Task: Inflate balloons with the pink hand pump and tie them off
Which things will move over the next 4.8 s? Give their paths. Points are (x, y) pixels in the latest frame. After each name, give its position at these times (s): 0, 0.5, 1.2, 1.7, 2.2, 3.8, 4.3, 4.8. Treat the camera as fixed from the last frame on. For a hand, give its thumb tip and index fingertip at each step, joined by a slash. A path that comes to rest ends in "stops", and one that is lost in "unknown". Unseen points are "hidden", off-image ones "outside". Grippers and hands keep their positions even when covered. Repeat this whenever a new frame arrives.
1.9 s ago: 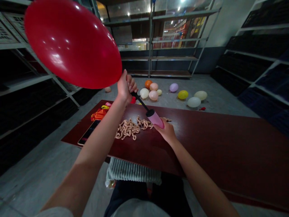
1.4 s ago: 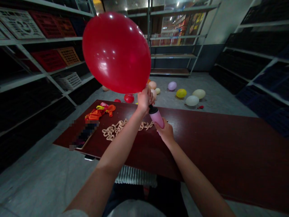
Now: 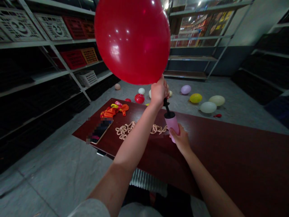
red balloon: (132, 37) (118, 80) (89, 41) (125, 79) (104, 100) hidden (168, 90) (178, 101)
pink hand pump: (172, 124) (165, 125) (169, 126) (171, 126) (156, 134) (129, 115) stops
left hand: (162, 74)/(164, 87) (146, 94)/(148, 103) (144, 70)/(145, 86) (154, 94)/(156, 106) (128, 106)/(133, 117) unknown
right hand: (169, 127)/(171, 126) (164, 130)/(167, 124) (166, 131)/(169, 125) (168, 131)/(171, 121) (152, 134)/(152, 127) (131, 120)/(125, 116) (155, 124)/(146, 114) (170, 130)/(165, 128)

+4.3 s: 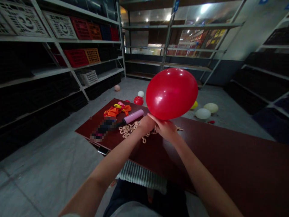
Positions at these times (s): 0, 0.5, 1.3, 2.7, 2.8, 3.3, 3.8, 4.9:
red balloon: (172, 93) (180, 104) (171, 104) (172, 108) (174, 108) (184, 107) (180, 105) (174, 97)
short beige cord piece: hidden hidden hidden (146, 117) (154, 115) (180, 121) (175, 125) (170, 115)
left hand: (158, 116)/(157, 115) (169, 131)/(164, 132) (163, 129)/(160, 128) (148, 118)/(146, 118) (154, 116)/(153, 116) (178, 122)/(179, 121) (175, 123)/(176, 124) (167, 113)/(167, 114)
right hand: (158, 124)/(150, 114) (172, 131)/(167, 128) (164, 129)/(161, 129) (162, 127)/(160, 126) (163, 127)/(161, 126) (172, 123)/(169, 122) (174, 123)/(171, 124) (179, 114)/(174, 118)

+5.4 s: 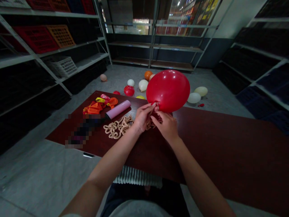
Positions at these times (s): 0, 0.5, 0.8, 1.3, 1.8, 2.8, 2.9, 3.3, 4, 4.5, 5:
red balloon: (168, 90) (172, 91) (168, 88) (154, 85) (155, 92) (168, 93) (169, 92) (169, 93) (167, 94) (163, 93) (161, 92)
short beige cord piece: (154, 112) (157, 108) (166, 108) (171, 116) (164, 115) (157, 110) (157, 109) (163, 111) (164, 120) (161, 117) (165, 116)
left hand: (156, 104)/(157, 104) (155, 105)/(157, 106) (160, 108)/(160, 109) (167, 121)/(173, 121) (160, 113)/(164, 109) (158, 104)/(155, 107) (157, 104)/(155, 107) (166, 111)/(165, 113) (162, 111)/(163, 111) (160, 109)/(157, 107) (162, 112)/(165, 107)
right hand: (153, 116)/(154, 112) (159, 111)/(156, 115) (172, 106)/(170, 112) (172, 106)/(170, 112) (168, 109)/(167, 117) (162, 115)/(159, 115) (162, 113)/(159, 115) (163, 112)/(160, 112) (159, 116)/(158, 116) (161, 113)/(159, 114) (165, 110)/(163, 111)

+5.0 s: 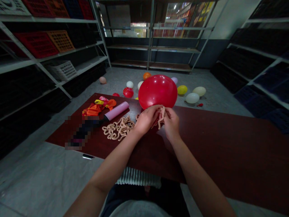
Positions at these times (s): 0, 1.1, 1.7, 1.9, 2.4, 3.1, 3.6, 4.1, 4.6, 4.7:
red balloon: (158, 92) (164, 93) (159, 93) (162, 93) (164, 93) (159, 93) (163, 96) (165, 96) (163, 97) (162, 96)
short beige cord piece: (162, 116) (162, 113) (162, 114) (161, 115) (163, 114) (158, 117) (149, 109) (154, 111) (146, 111) (145, 111)
left hand: (159, 112)/(162, 107) (159, 115)/(161, 111) (159, 115)/(160, 112) (159, 114)/(162, 114) (159, 116)/(161, 113) (156, 110)/(158, 109) (142, 99)/(142, 105) (149, 102)/(153, 105) (137, 97)/(138, 105) (135, 97)/(137, 104)
right hand: (162, 110)/(160, 111) (165, 113)/(161, 111) (165, 113)/(161, 111) (165, 114)/(160, 112) (165, 113)/(162, 110) (159, 112)/(158, 112) (154, 115)/(153, 117) (157, 113)/(155, 115) (153, 117)/(151, 118) (152, 117)/(150, 118)

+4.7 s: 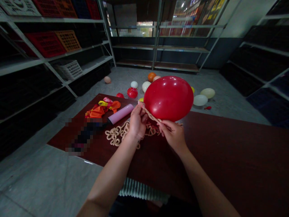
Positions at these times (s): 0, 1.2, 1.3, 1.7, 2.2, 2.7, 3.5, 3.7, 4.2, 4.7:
red balloon: (168, 98) (163, 98) (163, 98) (153, 91) (160, 80) (160, 100) (160, 100) hidden hidden hidden
pink hand pump: (120, 114) (120, 114) (120, 114) (120, 114) (120, 114) (120, 114) (120, 114) (118, 116) (124, 116) (141, 124)
orange balloon: hidden hidden hidden hidden hidden hidden (114, 106) (115, 107) (106, 103) (121, 100)
short beige cord piece: (152, 116) (159, 116) (160, 116) (173, 105) hidden hidden hidden hidden hidden hidden
left hand: (142, 101)/(143, 109) (147, 103)/(149, 112) (146, 103)/(149, 112) (170, 106)/(174, 111) (171, 97)/(174, 90) (145, 103)/(147, 97) (109, 111)/(115, 107) (114, 111)/(117, 109) (103, 96)/(104, 98) (125, 99)/(123, 100)
right hand: (160, 124)/(157, 125) (168, 116)/(169, 124) (168, 117)/(170, 124) (185, 114)/(179, 120) (186, 114)/(181, 119) (176, 117)/(172, 121) (135, 126)/(134, 126) (122, 119)/(113, 114) (123, 121)/(116, 115) unknown

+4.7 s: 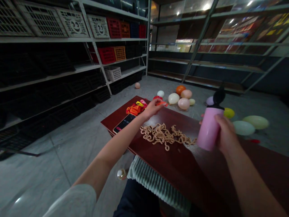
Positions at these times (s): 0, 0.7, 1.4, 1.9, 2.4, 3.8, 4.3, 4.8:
pink hand pump: (174, 128) (204, 149) (212, 146) (204, 148) (208, 155) (204, 154) (194, 151) (202, 151)
orange balloon: (162, 104) (187, 127) (189, 123) (188, 123) (172, 111) (179, 114) (167, 113) (149, 106)
left hand: (166, 103)/(163, 104) (189, 129)/(192, 128) (179, 118)/(183, 115) (194, 124)/(196, 133) (171, 109)/(175, 107) (185, 111)/(194, 117) (173, 105)/(179, 113) (157, 100)/(156, 109)

